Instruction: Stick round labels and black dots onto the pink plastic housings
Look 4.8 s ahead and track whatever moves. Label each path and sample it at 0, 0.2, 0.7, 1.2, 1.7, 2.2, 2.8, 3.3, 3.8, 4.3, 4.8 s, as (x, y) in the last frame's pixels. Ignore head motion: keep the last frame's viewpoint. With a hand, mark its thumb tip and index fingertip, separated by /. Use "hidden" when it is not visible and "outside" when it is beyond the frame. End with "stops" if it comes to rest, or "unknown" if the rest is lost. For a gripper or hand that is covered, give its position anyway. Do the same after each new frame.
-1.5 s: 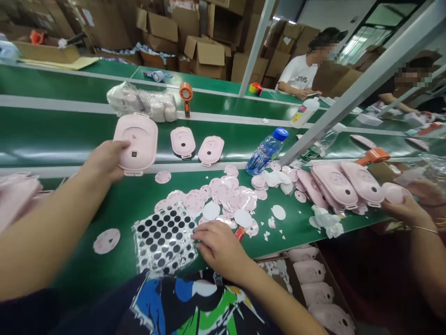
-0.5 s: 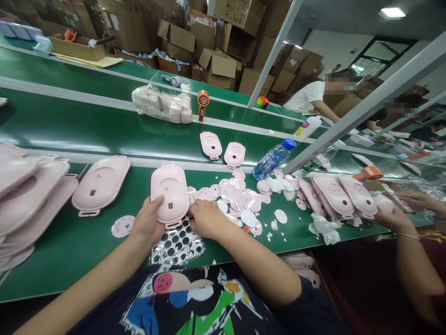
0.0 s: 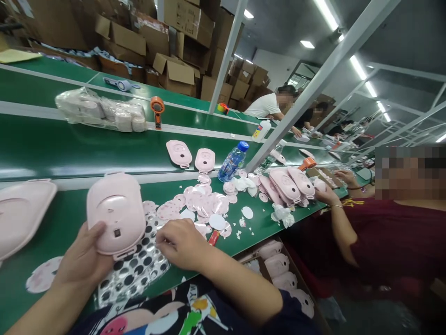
pink plastic housing: (116, 213) (105, 208) (104, 221) (102, 220) (101, 219) (97, 220) (90, 219) (105, 227) (123, 240) (121, 244) (128, 241)
black dot sticker: hidden (162, 237) (117, 261) (115, 257) (121, 252) (127, 256) (98, 239) (118, 252) (119, 282) (120, 282) (132, 276)
round pink patterned label: hidden hidden hidden hidden hidden hidden hidden (182, 205) (113, 254) (122, 246) (131, 245)
left hand: (110, 217)/(106, 211) (110, 219)/(98, 206) (111, 243)/(99, 230) (115, 240)/(102, 230) (119, 240)/(100, 231) (120, 247)/(89, 220) (103, 227)/(92, 210) (123, 245)/(106, 220) (128, 247)/(130, 226) (133, 242)/(129, 224) (135, 243)/(130, 226)
right hand: (157, 245)/(158, 247) (163, 245)/(167, 243) (149, 257)/(142, 261) (148, 253)/(140, 260) (150, 248)/(142, 254) (149, 249)/(155, 226) (187, 223)/(183, 212) (193, 208)/(189, 211) (145, 240)/(137, 239) (146, 243)/(158, 200) (151, 243)/(163, 202)

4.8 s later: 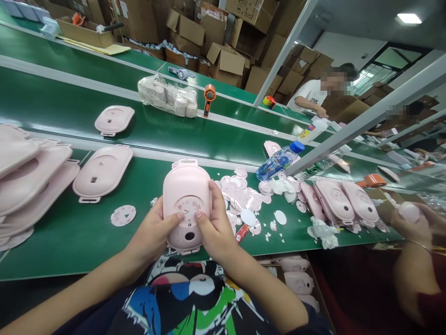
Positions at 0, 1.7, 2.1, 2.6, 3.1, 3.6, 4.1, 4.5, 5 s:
pink plastic housing: (186, 206) (275, 147) stops
pink plastic housing: (114, 119) (150, 116) (158, 178) (162, 169) (163, 169) (162, 169) (152, 160) (155, 176) (174, 185)
black dot sticker: (190, 235) (194, 136) stops
black dot sticker: hidden hidden hidden (177, 194) (179, 196) (179, 197) (173, 203) (151, 204) (174, 212)
round pink patterned label: (188, 210) (194, 130) stops
left hand: (187, 210)/(181, 195) (148, 110)/(153, 114) (162, 186)/(158, 175) (166, 188)/(154, 167) (167, 188)/(158, 167) (169, 189)/(156, 167) (159, 191)/(145, 165) (152, 183)/(149, 168) (174, 193)/(170, 179)
right hand: (197, 214)/(210, 181) (195, 220)/(186, 216) (190, 200)/(186, 201) (183, 196)/(179, 193) (186, 197)/(180, 196) (187, 198)/(179, 198) (169, 204)/(186, 169) (236, 205)/(240, 203) (237, 200)/(235, 204)

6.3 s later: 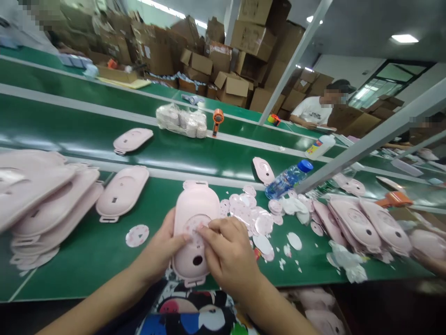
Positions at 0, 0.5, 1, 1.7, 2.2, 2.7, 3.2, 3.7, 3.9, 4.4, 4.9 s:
pink plastic housing: (195, 231) (193, 226) (195, 239) (211, 234) (212, 236) (211, 235) (231, 157) (241, 164) stops
pink plastic housing: (132, 140) (132, 140) (132, 140) (132, 140) (132, 140) (132, 140) (132, 140) (204, 153) (194, 146) (187, 219) (190, 217)
black dot sticker: (197, 261) (193, 270) (188, 281) (211, 270) (211, 272) (209, 270) (229, 162) (241, 165) stops
round pink patterned label: (197, 232) (190, 245) (195, 246) (212, 242) (213, 243) (211, 242) (230, 153) (242, 160) stops
left hand: (194, 231)/(191, 210) (187, 246)/(196, 210) (193, 238)/(196, 212) (204, 235)/(197, 210) (202, 232)/(195, 212) (204, 237)/(195, 211) (224, 152)/(222, 150) (207, 148)/(201, 144) (195, 148)/(190, 142) (181, 214)/(186, 206) (185, 214)/(184, 203)

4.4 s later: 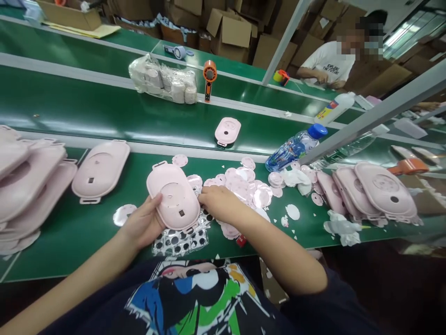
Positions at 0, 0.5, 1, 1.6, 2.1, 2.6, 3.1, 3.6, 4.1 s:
pink plastic housing: (174, 195) (178, 192) (173, 187) (170, 186) (168, 187) (170, 185) (180, 202) (184, 216) (185, 217)
black dot sticker: hidden hidden (186, 215) (187, 218) (182, 230) (172, 210) (173, 233) (173, 255) (180, 257)
round pink patterned label: hidden hidden hidden hidden hidden (240, 191) (250, 182) (183, 217) (188, 216)
left hand: (164, 191)/(171, 182) (168, 192)/(168, 179) (162, 189)/(158, 170) (161, 194)/(147, 167) (161, 204)/(153, 170) (163, 197)/(163, 174) (169, 215)/(172, 188) (176, 218)/(184, 195) (181, 217)/(181, 195)
right hand: (207, 202)/(203, 207) (200, 210)/(202, 212) (198, 219)/(195, 222) (199, 220)/(194, 224) (185, 224)/(192, 196) (243, 196)/(239, 193) (251, 183)/(247, 184) (189, 251)/(178, 227) (190, 222)/(214, 180)

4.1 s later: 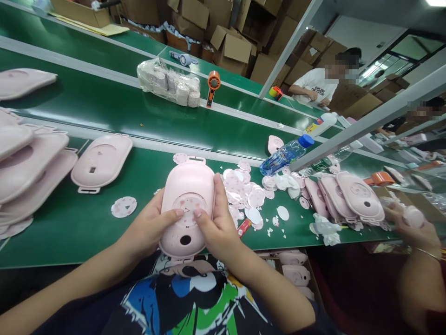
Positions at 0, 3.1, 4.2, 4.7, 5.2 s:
pink plastic housing: (187, 208) (213, 132) stops
pink plastic housing: (24, 83) (99, 96) (163, 177) (165, 176) (167, 179)
black dot sticker: (185, 240) (220, 140) stops
round pink patterned label: (189, 209) (213, 129) stops
left hand: (187, 205)/(184, 188) (91, 30)/(94, 35) (161, 182)/(157, 176) (169, 191)/(158, 171) (170, 194)/(161, 173)
right hand: (194, 211)/(217, 176) (224, 225)/(220, 217) (200, 215)/(198, 218) (195, 209)/(193, 211) (195, 213)/(191, 216)

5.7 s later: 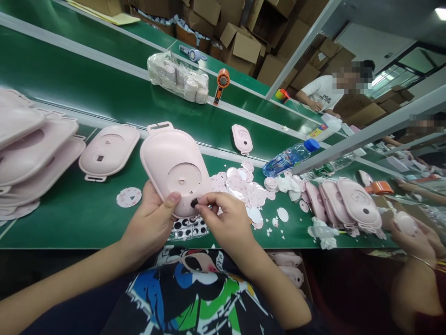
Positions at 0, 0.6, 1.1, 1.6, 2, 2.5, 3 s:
pink plastic housing: (174, 171) (174, 171) (182, 178) (181, 190) (196, 204) (196, 207) (194, 204)
black dot sticker: (194, 203) (195, 204) (190, 212) (180, 217) (190, 233) (185, 237) (189, 235)
round pink patterned label: hidden hidden hidden (234, 193) (194, 205) (193, 211) (193, 209)
left hand: (180, 187)/(169, 165) (184, 194)/(170, 174) (180, 199)/(172, 181) (178, 196)/(172, 177) (190, 213)/(190, 191) (192, 207)/(191, 194) (190, 207)/(186, 190)
right hand: (201, 206)/(197, 208) (200, 206)/(198, 209) (187, 216)/(196, 194) (239, 195)/(235, 195) (211, 217)/(199, 213) (203, 227)/(193, 221) (197, 217)/(226, 180)

